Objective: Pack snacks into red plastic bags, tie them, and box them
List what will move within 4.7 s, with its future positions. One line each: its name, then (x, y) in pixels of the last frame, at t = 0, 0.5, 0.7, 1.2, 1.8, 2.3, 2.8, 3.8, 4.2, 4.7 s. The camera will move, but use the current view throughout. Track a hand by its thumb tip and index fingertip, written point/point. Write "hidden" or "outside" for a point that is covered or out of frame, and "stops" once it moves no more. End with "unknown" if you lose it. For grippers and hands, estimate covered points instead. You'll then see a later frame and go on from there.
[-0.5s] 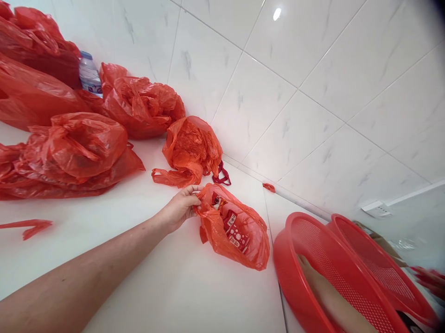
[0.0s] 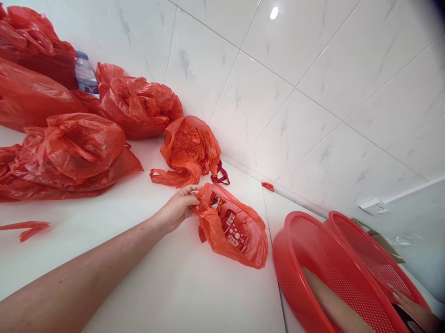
red plastic bag: (233, 228) (232, 229) (232, 229) (225, 226) (232, 226) (229, 227) (245, 230) (254, 219) (255, 218) (235, 234)
small handful of wrapped snacks: hidden (310, 256) (330, 244) (222, 224) (222, 224) (222, 224) hidden hidden hidden hidden
left hand: (202, 204)/(205, 191) (199, 205)/(204, 195) (199, 205)/(205, 194) (199, 205)/(204, 192) (199, 203)/(206, 193) (200, 205)/(207, 193) (199, 190)/(203, 179) (211, 197)/(208, 178) (240, 204)/(235, 197) (214, 190)/(215, 192)

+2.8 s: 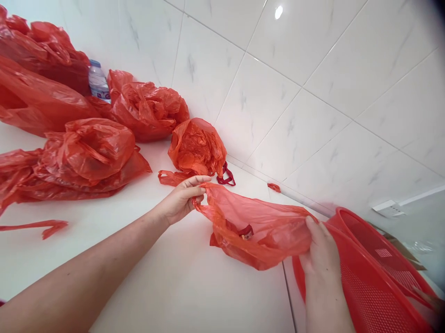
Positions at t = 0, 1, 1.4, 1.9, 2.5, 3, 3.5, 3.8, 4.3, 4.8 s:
red plastic bag: (254, 231) (272, 223) (278, 224) (257, 239) (267, 239) (252, 235) (256, 234) (252, 238) (239, 242) (240, 249)
left hand: (207, 190)/(211, 180) (219, 198)/(215, 179) (248, 205)/(242, 198) (221, 191)/(222, 192) (223, 193)/(222, 191) (224, 194)/(224, 191) (221, 194)/(221, 193) (222, 195)/(227, 195) (225, 196)/(226, 207) (238, 219)/(236, 222)
right hand: (306, 216)/(304, 215) (340, 248)/(346, 233) (308, 224)/(298, 210) (314, 206)/(304, 208) (335, 228)/(303, 190) (283, 199)/(277, 199) (298, 234)/(277, 193) (272, 212)/(270, 213) (248, 204)/(241, 213) (233, 211)/(229, 211)

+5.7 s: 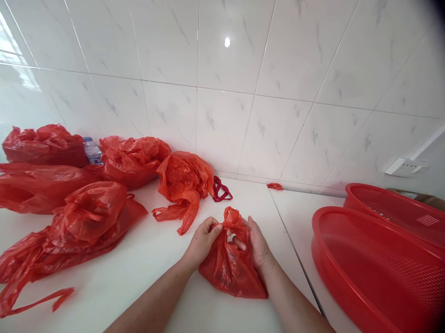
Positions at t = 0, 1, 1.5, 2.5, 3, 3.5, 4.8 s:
red plastic bag: (232, 265) (235, 271) (236, 264) (253, 258) (246, 267) (245, 270) (252, 259)
left hand: (222, 224)/(220, 232) (234, 243)/(226, 243) (228, 238)/(222, 237) (232, 272)/(226, 263) (217, 229)/(227, 229) (225, 251)/(243, 241) (246, 266)/(244, 232)
right hand: (245, 218)/(234, 224) (235, 234)/(230, 224) (249, 221)/(246, 219) (267, 219)/(262, 215) (266, 218)/(265, 216) (240, 230)/(240, 241) (253, 220)/(254, 232)

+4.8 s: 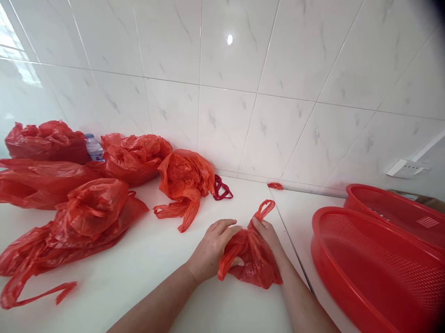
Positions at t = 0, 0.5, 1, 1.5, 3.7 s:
red plastic bag: (252, 257) (255, 255) (258, 259) (257, 262) (101, 229)
left hand: (245, 264)/(244, 231) (241, 251)/(244, 254) (253, 264)/(249, 271) (248, 257)/(243, 238) (101, 212)/(93, 202)
right hand: (253, 219)/(254, 231) (255, 217)/(258, 231) (252, 219)/(256, 232) (255, 220)/(249, 227) (248, 225)/(241, 220)

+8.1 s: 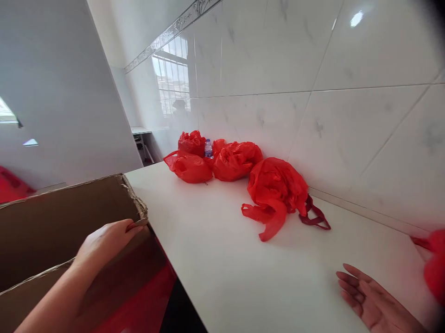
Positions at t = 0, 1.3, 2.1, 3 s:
empty crumpled red plastic bag: (271, 220) (271, 220) (346, 259) (348, 271)
left hand: (147, 224)/(136, 236) (281, 226)/(279, 217) (297, 243)/(301, 233) (279, 207)/(271, 190)

